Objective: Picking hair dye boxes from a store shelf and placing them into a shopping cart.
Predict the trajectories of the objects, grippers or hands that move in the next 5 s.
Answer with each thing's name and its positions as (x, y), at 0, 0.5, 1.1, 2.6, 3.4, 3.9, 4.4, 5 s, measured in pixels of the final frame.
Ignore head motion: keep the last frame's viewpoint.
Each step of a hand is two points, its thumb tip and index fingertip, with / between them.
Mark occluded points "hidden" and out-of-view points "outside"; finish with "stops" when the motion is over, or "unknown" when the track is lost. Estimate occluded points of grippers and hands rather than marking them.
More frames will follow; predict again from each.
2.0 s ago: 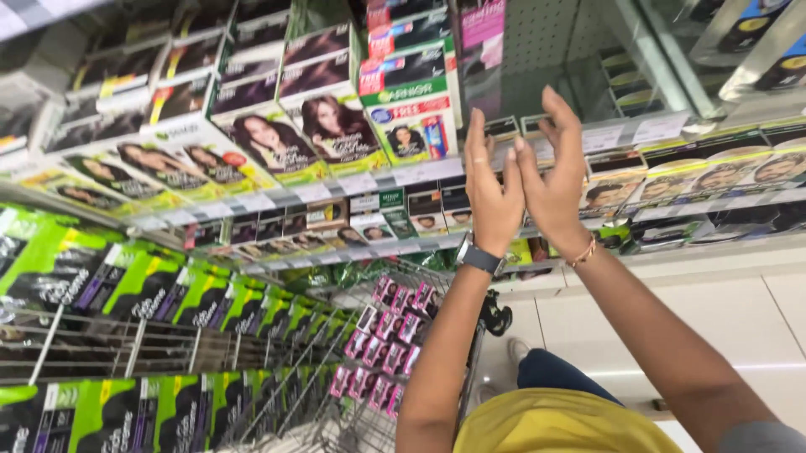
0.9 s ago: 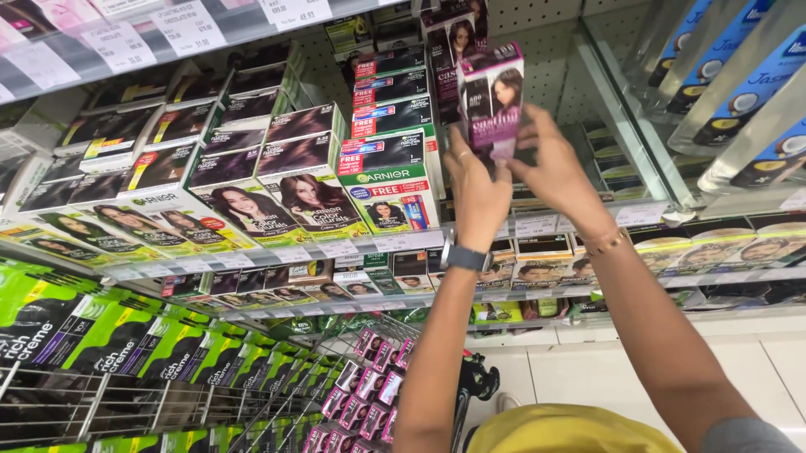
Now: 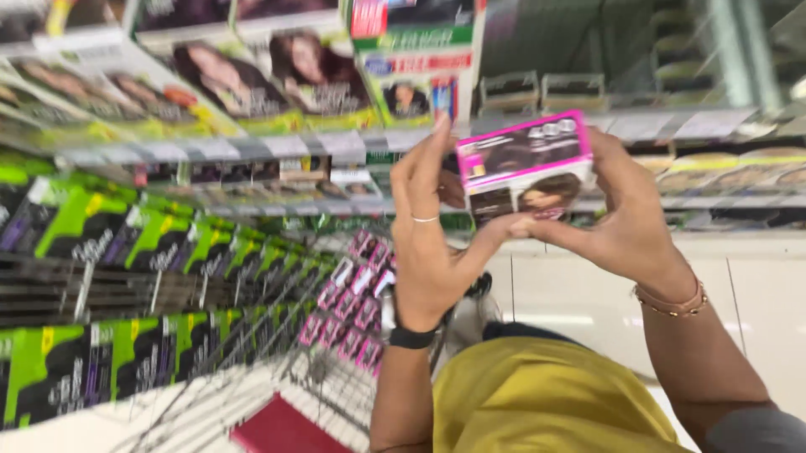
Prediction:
pink hair dye box, shade 400: (524, 170) (407, 268) (390, 289) hidden hidden hidden hidden hidden
pink hair dye box, shade 300: outside outside outside outside outside outside outside (330, 254)
left hand: (518, 212)/(435, 124) (417, 286)/(389, 259) (397, 303)/(378, 289) outside outside outside outside (429, 274)/(379, 241)
right hand: (525, 224)/(561, 125) (423, 291)/(412, 247) (410, 292)/(393, 274) outside outside outside outside (431, 270)/(396, 191)

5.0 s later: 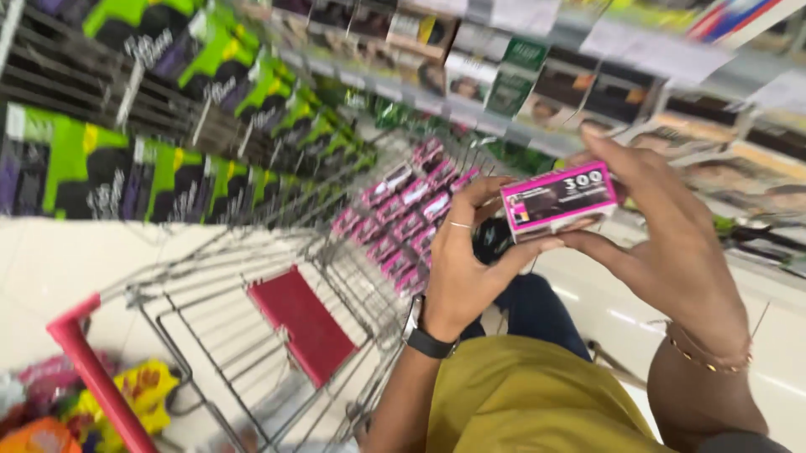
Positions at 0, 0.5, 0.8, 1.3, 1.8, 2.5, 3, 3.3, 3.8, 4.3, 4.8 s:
pink hair dye box, shade 300: (559, 201) (472, 217) (470, 208) (473, 214) (465, 216) (452, 212) stops
black patterned cloth: (494, 239) (494, 239) (494, 239) (494, 239) (507, 240) (520, 234) (500, 221) (506, 214) (479, 208) (480, 203) (457, 211)
left hand: (550, 243)/(504, 178) (478, 236)/(455, 204) (474, 227)/(457, 202) (477, 229)/(458, 205) (470, 236)/(457, 220) (499, 249)/(488, 236) (493, 249)/(480, 230) (479, 240)/(457, 219) (431, 247)/(395, 233) (405, 249)/(377, 226) (448, 263)/(415, 231)
right hand: (557, 241)/(588, 130) (483, 231)/(482, 198) (488, 211)/(483, 193) (489, 220)/(483, 197) (481, 250)/(489, 229) (536, 218)/(533, 208) (511, 225)/(507, 209) (527, 213)/(517, 205) (437, 227)/(432, 215) (413, 223)/(411, 207) (433, 230)/(435, 214)

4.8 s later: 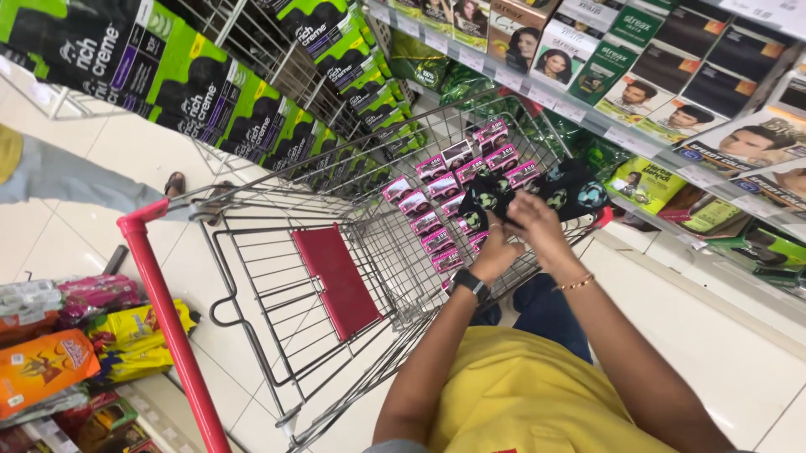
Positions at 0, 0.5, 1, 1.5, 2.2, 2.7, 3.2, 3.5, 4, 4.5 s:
pink hair dye box, shade 300: hidden hidden outside outside outside outside hidden hidden outside (562, 242)
left hand: (523, 244)/(489, 207) (592, 211)/(578, 160) outside outside outside outside outside outside (786, 194)/(745, 103) (555, 267)/(523, 226)
right hand: (515, 207)/(517, 192) (595, 184)/(592, 167) outside outside outside outside outside outside (741, 195)/outside (563, 264)/(556, 191)

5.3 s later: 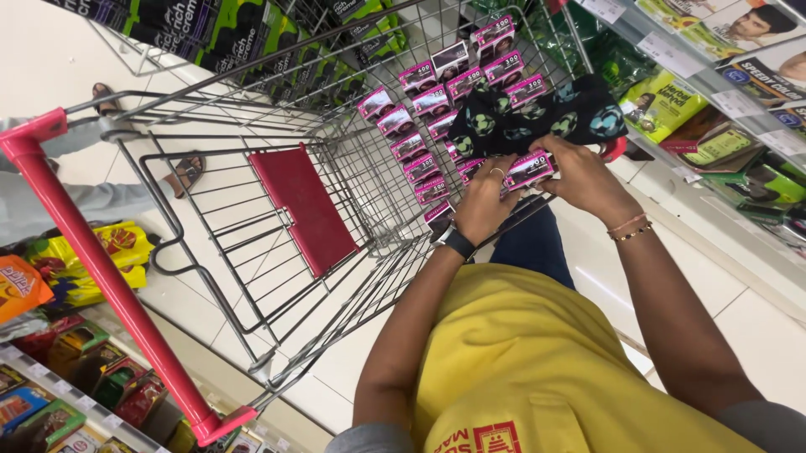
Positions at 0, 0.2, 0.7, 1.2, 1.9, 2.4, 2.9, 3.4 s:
left hand: (518, 192)/(514, 153) (518, 188)/(513, 152) (519, 190)/(514, 154) (520, 195)/(513, 156) (500, 196)/(501, 176) (507, 194)/(502, 187) (671, 149)/(706, 90) unknown
right hand: (536, 186)/(536, 150) (536, 185)/(534, 146) (539, 187)/(537, 148) (536, 189)/(535, 152) (530, 188)/(520, 165) (529, 174)/(521, 155) (678, 113)/(685, 86) unknown

